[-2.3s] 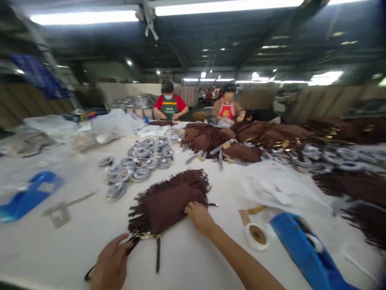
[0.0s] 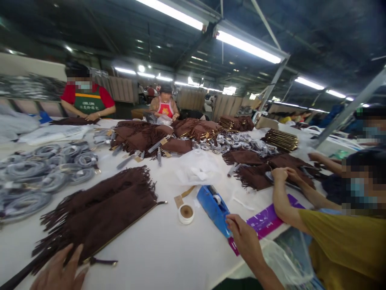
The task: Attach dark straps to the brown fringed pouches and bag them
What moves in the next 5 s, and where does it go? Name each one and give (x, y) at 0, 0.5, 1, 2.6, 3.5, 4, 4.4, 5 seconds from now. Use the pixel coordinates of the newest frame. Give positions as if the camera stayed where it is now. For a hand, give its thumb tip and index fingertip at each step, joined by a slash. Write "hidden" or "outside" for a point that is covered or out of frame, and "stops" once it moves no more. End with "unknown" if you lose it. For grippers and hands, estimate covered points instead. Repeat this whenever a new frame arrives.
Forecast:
blue tape dispenser: (214, 208) (216, 207) (216, 204) (222, 207) (216, 207) stops
small clear plastic sleeve: hidden hidden hidden hidden (201, 198) (201, 200) (202, 199) (191, 209)
right hand: (230, 220)/(226, 219) (204, 209)/(200, 202) (209, 211)/(205, 211) (218, 194)/(226, 190) (214, 197)/(222, 193) (214, 197)/(220, 193) (216, 195)/(223, 192) (212, 200)/(218, 192)

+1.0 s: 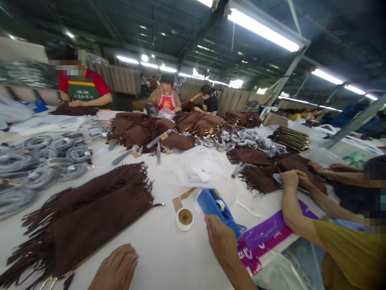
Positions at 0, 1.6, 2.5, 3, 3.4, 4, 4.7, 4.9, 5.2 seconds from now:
small clear plastic sleeve: hidden hidden (202, 203) (202, 205) (203, 203) (190, 218) (159, 253) outside outside
right hand: (210, 220)/(206, 219) (221, 199)/(230, 194) (217, 202)/(225, 198) (216, 203)/(224, 198) (219, 201)/(227, 197) (215, 206)/(221, 197) (164, 256)/(158, 256) (142, 273)/(142, 283) outside

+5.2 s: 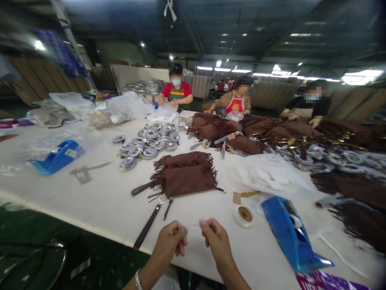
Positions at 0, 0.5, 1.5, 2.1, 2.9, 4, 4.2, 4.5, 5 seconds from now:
brown fringed pouch: (189, 180) (189, 180) (183, 193) (183, 193) (183, 193) (178, 206) (178, 206) (178, 207) (175, 208)
small clear plastic sleeve: (193, 228) (161, 247) (140, 257) (147, 251) (149, 255) (139, 267) (139, 266) (144, 261) (140, 261)
left hand: (187, 226)/(184, 237) (162, 242)/(163, 241) (139, 263)/(136, 257) (146, 254)/(144, 252) (152, 245)/(152, 248) (142, 259)/(142, 268) (143, 253)/(145, 261) (148, 246)/(149, 256) (144, 245)/(145, 258)
right hand: (202, 220)/(205, 234) (169, 230)/(175, 239) (149, 228)/(158, 236) (151, 226)/(158, 236) (153, 228)/(163, 235) (156, 233)/(158, 246) (154, 239)/(157, 249) (155, 238)/(156, 248) (149, 241)/(151, 251)

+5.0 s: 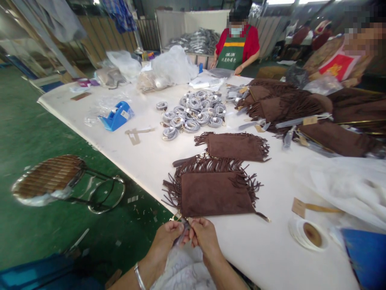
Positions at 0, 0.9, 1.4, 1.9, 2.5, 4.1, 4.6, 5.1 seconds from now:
brown fringed pouch: (215, 193) (212, 195) (213, 196) (212, 196) (210, 196) hidden hidden (210, 200)
small clear plastic sleeve: (182, 234) (181, 239) (182, 238) (181, 240) (178, 242) hidden hidden (182, 244)
right hand: (190, 219)/(191, 228) (193, 227)/(192, 234) (193, 228)/(191, 233) (191, 229)/(190, 235) (188, 232)/(186, 235) outside outside unknown

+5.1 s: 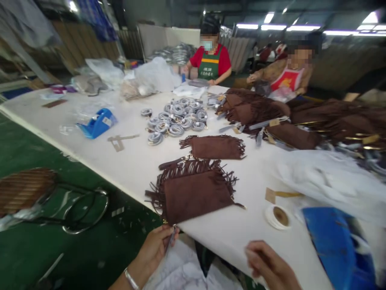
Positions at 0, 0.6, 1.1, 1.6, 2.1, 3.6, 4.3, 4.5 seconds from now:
small clear plastic sleeve: (171, 240) (169, 241) (168, 241) (171, 238) (172, 242) (173, 248) (171, 249) (172, 251)
piece of clear tape: (277, 273) (173, 229) (173, 228) (174, 226) (176, 229) hidden hidden hidden
left hand: (176, 229)/(176, 228) (173, 227)/(173, 231) (169, 227)/(173, 231) (173, 226)/(175, 232) (175, 226)/(177, 234) (178, 232)/(181, 229) (180, 234)/(182, 235) (180, 235)/(182, 234)

